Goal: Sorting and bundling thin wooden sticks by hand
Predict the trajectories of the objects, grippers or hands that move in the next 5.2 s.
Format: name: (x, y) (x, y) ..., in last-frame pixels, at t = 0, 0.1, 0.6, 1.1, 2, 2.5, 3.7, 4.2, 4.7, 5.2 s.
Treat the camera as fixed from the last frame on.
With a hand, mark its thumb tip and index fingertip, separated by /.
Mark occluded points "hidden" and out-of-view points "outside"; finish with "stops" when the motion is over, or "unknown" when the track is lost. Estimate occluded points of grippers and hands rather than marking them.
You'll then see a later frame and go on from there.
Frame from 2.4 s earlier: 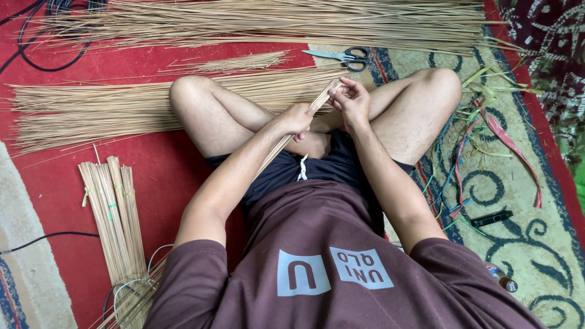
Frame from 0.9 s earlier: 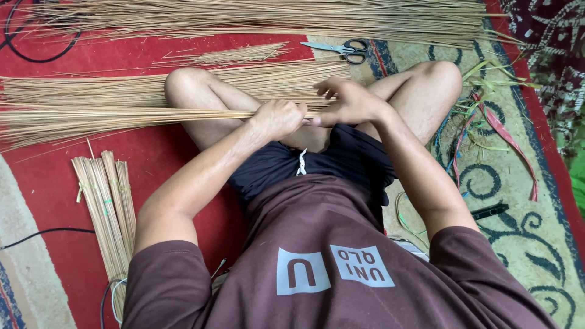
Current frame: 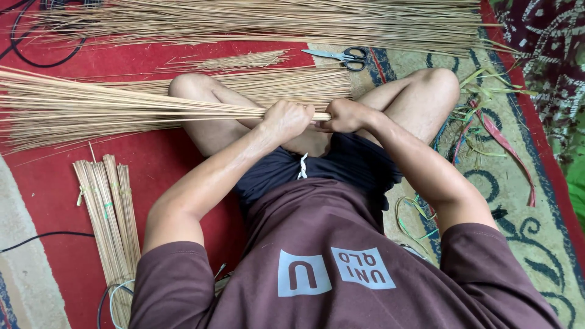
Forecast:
handful of long thin wooden sticks: (165, 107) (166, 111) (163, 120) (169, 135) (165, 152) (165, 158) (165, 159) (163, 160) (181, 147) (185, 135)
few loose thin wooden sticks: hidden hidden hidden hidden hidden hidden hidden (204, 81) (193, 55) (182, 50)
left hand: (309, 121)/(304, 115) (310, 121)/(304, 112) (311, 118)/(304, 112) (301, 115)/(291, 115) (275, 120)/(269, 115) (284, 115)/(275, 115) (282, 116)/(274, 116) (282, 116)/(274, 116) (298, 91)/(289, 91) (308, 82)/(300, 79)
right hand: (321, 127)/(333, 128) (322, 121)/(333, 121) (325, 118)/(332, 113) (321, 112)/(323, 91) (352, 62)/(351, 65) (345, 87)/(339, 81) (338, 93)/(338, 85) (332, 88)/(328, 87) (338, 82)/(336, 85) (340, 82)/(336, 85)

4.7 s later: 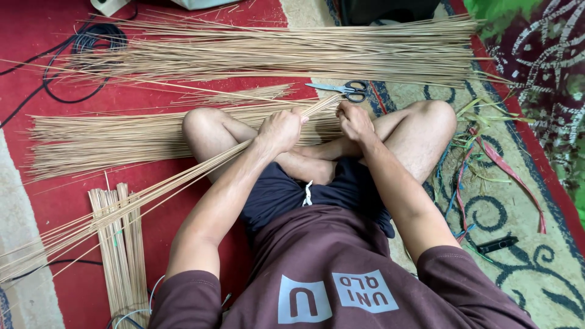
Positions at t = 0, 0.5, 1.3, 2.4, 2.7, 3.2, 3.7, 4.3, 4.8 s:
handful of long thin wooden sticks: (192, 175) (196, 164) (187, 222) (270, 199) (269, 210) (271, 209) (186, 171) (187, 168) (185, 145)
few loose thin wooden sticks: (206, 90) (196, 87) (324, 139) hidden hidden hidden hidden hidden hidden
left hand: (302, 121)/(294, 121) (312, 113)/(304, 111) (310, 139)/(301, 156) (316, 138)/(315, 153) (320, 136)/(319, 155) (324, 136)/(323, 150) (325, 150)/(314, 142) (309, 152)/(300, 146) (310, 151)/(300, 143)
right hand: (340, 112)/(338, 114) (342, 113)/(338, 115) (342, 130)/(344, 122) (336, 120)/(342, 108) (335, 119)/(343, 109) (336, 118)/(345, 107) (382, 93)/(348, 91) (385, 94)/(351, 94) (382, 95)/(344, 97)

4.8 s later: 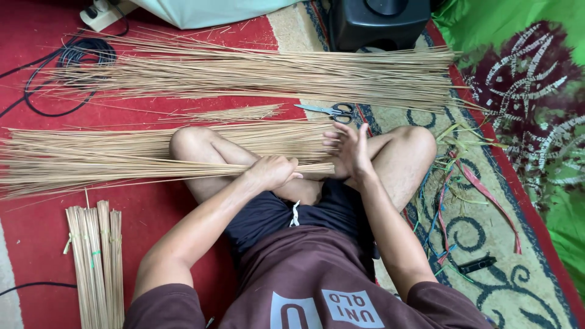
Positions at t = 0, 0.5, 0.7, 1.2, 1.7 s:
left hand: (299, 176)/(290, 167) (309, 170)/(304, 163) stops
right hand: (370, 124)/(334, 123) (313, 181)/(313, 165) (317, 172)/(318, 167) (317, 168)/(324, 166) (320, 167)/(329, 162)

